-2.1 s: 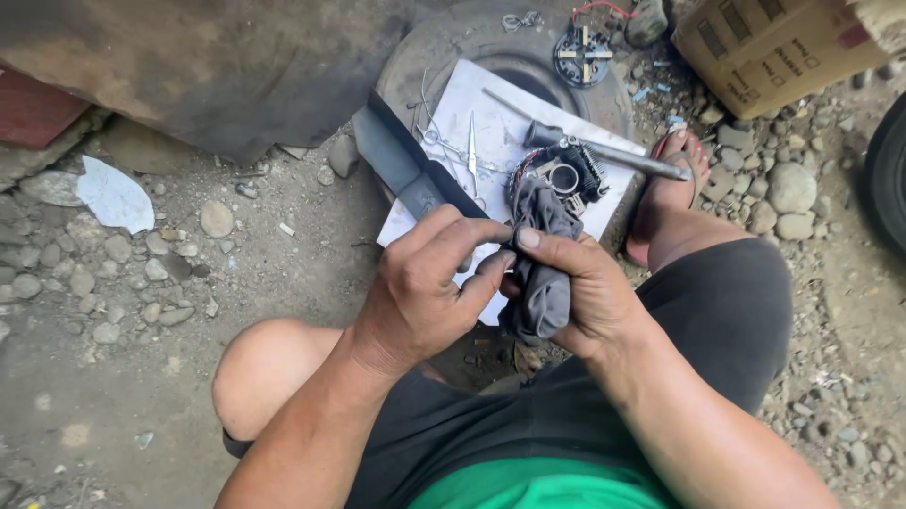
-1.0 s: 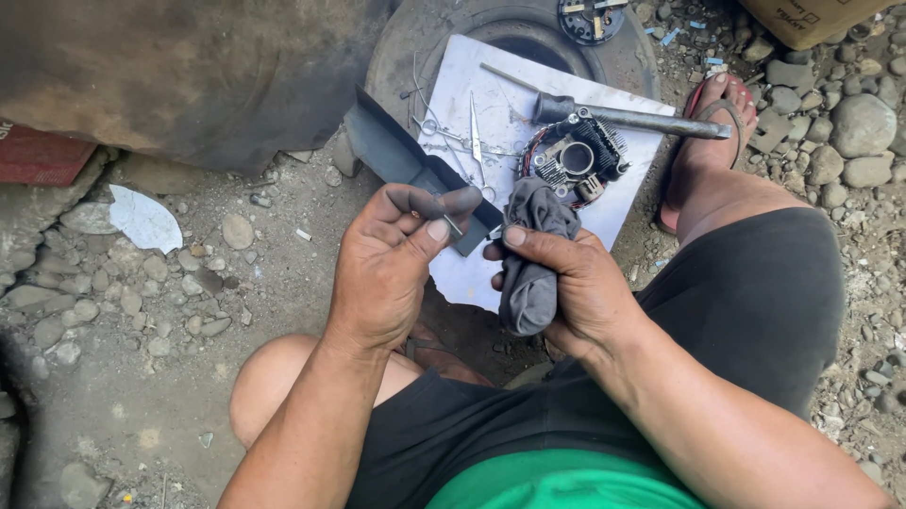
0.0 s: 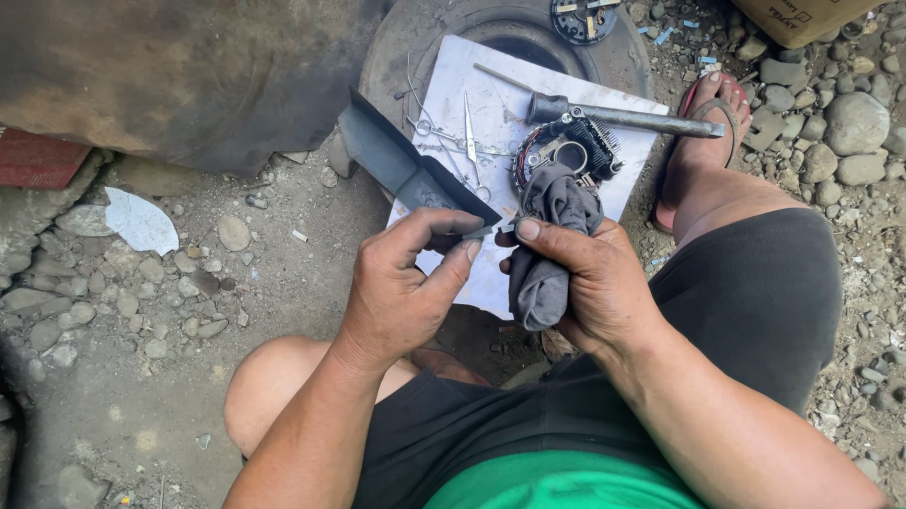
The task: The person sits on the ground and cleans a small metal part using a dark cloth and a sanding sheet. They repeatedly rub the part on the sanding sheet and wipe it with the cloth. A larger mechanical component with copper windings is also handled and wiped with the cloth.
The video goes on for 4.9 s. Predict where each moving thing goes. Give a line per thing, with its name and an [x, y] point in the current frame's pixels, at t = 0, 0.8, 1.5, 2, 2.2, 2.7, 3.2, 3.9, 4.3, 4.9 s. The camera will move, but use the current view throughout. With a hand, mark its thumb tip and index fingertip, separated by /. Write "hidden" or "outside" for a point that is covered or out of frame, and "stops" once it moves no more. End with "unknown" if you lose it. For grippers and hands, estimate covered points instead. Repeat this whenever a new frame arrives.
dark grey cloth: [549, 247] [543, 245] [546, 248] [544, 244] [545, 244] [544, 245] [546, 246] [545, 241] [540, 244] [460, 113]
small metal block with copper lead: [477, 233] [475, 237] [476, 241] [477, 239] [474, 238] [475, 239] [476, 238] [478, 235] [473, 240] [326, 202]
left hand: [468, 243]/[475, 224] [468, 244]/[477, 227] [469, 246]/[479, 229] [469, 243]/[477, 228] [469, 248]/[468, 222] [470, 248]/[463, 231] [466, 246]/[462, 245] [460, 242]/[463, 235] [457, 247]/[460, 242] [326, 218]/[307, 205]
right hand: [517, 230]/[518, 230] [514, 223]/[522, 232] [520, 222]/[528, 237] [517, 222]/[528, 233] [520, 222]/[530, 238] [519, 220]/[530, 239] [518, 221]/[532, 233] [515, 231]/[522, 227] [511, 232]/[523, 232] [459, 148]/[466, 138]

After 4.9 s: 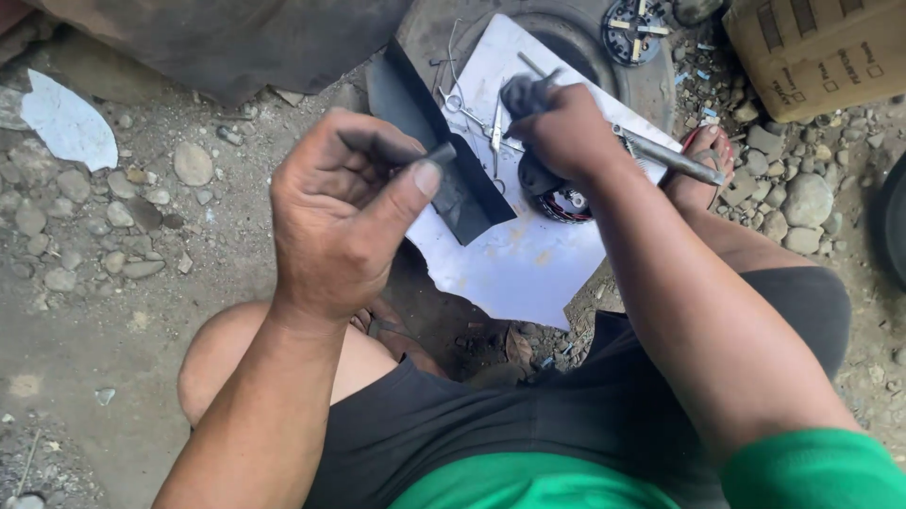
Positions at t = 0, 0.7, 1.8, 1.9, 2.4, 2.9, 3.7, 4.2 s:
dark grey cloth: [524, 96] [489, 205] [462, 246] [451, 253] [453, 248] [458, 240] stops
small metal block with copper lead: [440, 154] [414, 187] hidden hidden hidden [417, 190] [434, 196] hidden
dark folded sanding sheet: [432, 134] [432, 145] [442, 144] [432, 152] [438, 151] [447, 142] stops
left hand: [435, 172]/[416, 152] [426, 193]/[423, 184] [433, 204]/[430, 198] [424, 199]/[420, 191] [434, 212]/[432, 202] [425, 197]/[424, 187] [427, 197]/[439, 193] [442, 207]/[449, 202]
right hand: [513, 133]/[521, 124] [484, 231]/[489, 224] [476, 262]/[468, 260] [471, 266]/[462, 264] [471, 264]/[465, 262] [479, 256]/[472, 255] [480, 248]/[476, 245] [483, 248]/[479, 243]

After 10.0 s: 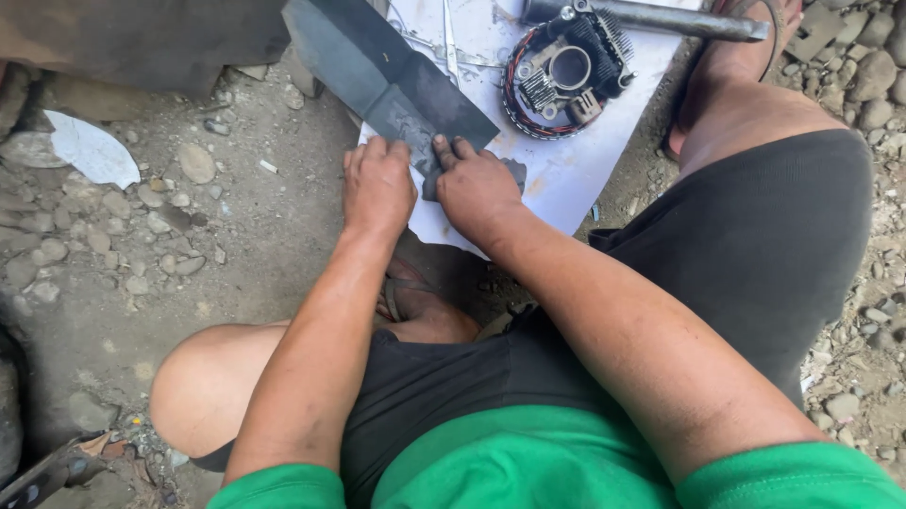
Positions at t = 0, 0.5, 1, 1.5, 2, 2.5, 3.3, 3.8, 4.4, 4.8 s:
dark grey cloth: [432, 187] [434, 189] [433, 188] [434, 185] [433, 186] [429, 179] [467, 212] [488, 197] [496, 185] [493, 185]
small metal block with copper lead: hidden hidden hidden hidden hidden [362, 135] [339, 198] [413, 191] [415, 161] [414, 159]
left hand: [404, 163]/[404, 163] [404, 165]/[408, 163] [401, 161]/[406, 160] [404, 168]/[405, 168] [406, 167]/[408, 163] [376, 138]/[375, 128] [330, 212]/[333, 162] [426, 215]/[416, 161] [390, 167]/[407, 138] [387, 159]/[406, 138]
right hand: [451, 188]/[450, 185] [451, 189]/[450, 184] [450, 186]/[449, 180] [451, 187]/[449, 183] [452, 188]/[449, 184] [454, 187]/[446, 182] [428, 171]/[450, 192] [453, 163]/[473, 175] [450, 143]/[462, 159] [449, 140]/[462, 156]

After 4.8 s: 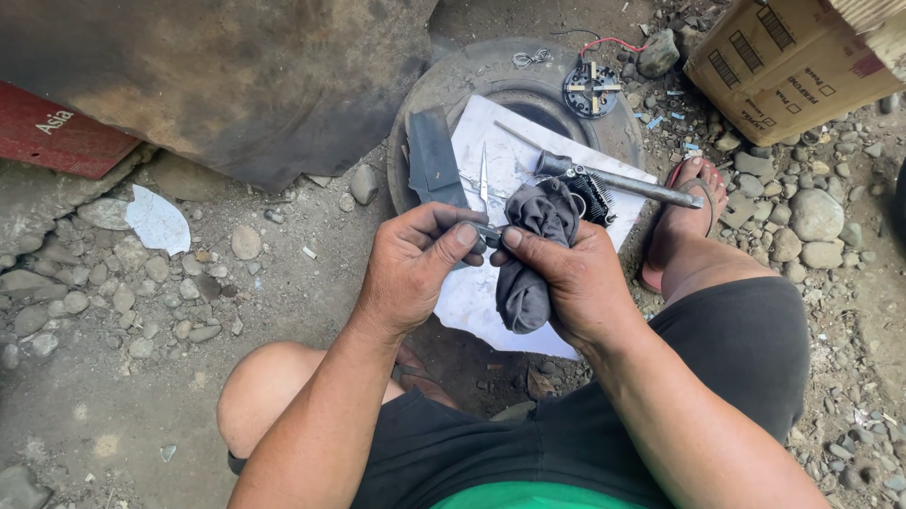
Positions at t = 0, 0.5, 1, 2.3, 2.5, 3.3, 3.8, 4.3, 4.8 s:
dark grey cloth: [532, 256] [529, 253] [528, 250] [522, 250] [523, 252] [522, 252] [516, 244] [528, 222] [459, 289]
small metal block with copper lead: [486, 232] [488, 229] [483, 225] [482, 237] [480, 236] [481, 228] [474, 217] [469, 209] [445, 228]
dark folded sanding sheet: [435, 163] [435, 163] [435, 163] [435, 163] [435, 163] [435, 163] [435, 163] [435, 163] [439, 185]
left hand: [471, 228]/[479, 220] [485, 240]/[480, 213] [479, 236]/[478, 216] [478, 238]/[478, 222] [476, 238]/[477, 221] [484, 237]/[476, 217] [475, 238]/[486, 229] [471, 220]/[477, 203] [445, 232]/[445, 225]
right hand: [507, 224]/[513, 236] [506, 224]/[513, 234] [502, 224]/[511, 234] [498, 235]/[501, 227] [496, 234]/[502, 232] [500, 231]/[496, 226] [493, 231]/[496, 233] [507, 203]/[511, 210] [473, 297]/[467, 296]

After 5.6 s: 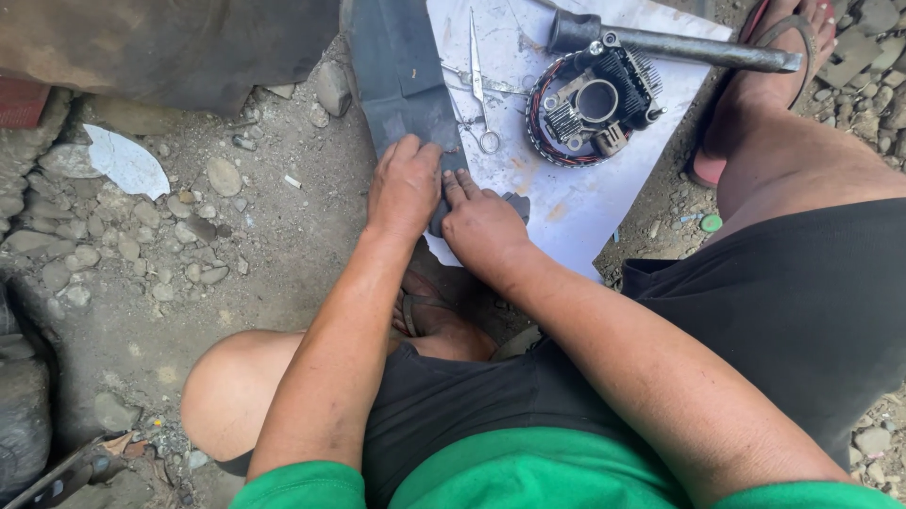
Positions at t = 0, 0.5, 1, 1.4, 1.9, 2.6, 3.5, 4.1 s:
dark grey cloth: [512, 208] [511, 217] [522, 221] [526, 225] stops
left hand: [434, 164]/[435, 159] [436, 171]/[436, 164] [444, 171]/[436, 170] [443, 174]/[437, 171] [439, 185]/[440, 181] [455, 174]/[455, 169] stops
right hand: [453, 221]/[451, 211] [453, 239]/[454, 225] [464, 243]/[465, 232] [461, 243]/[465, 232] [467, 248]/[471, 234] stops

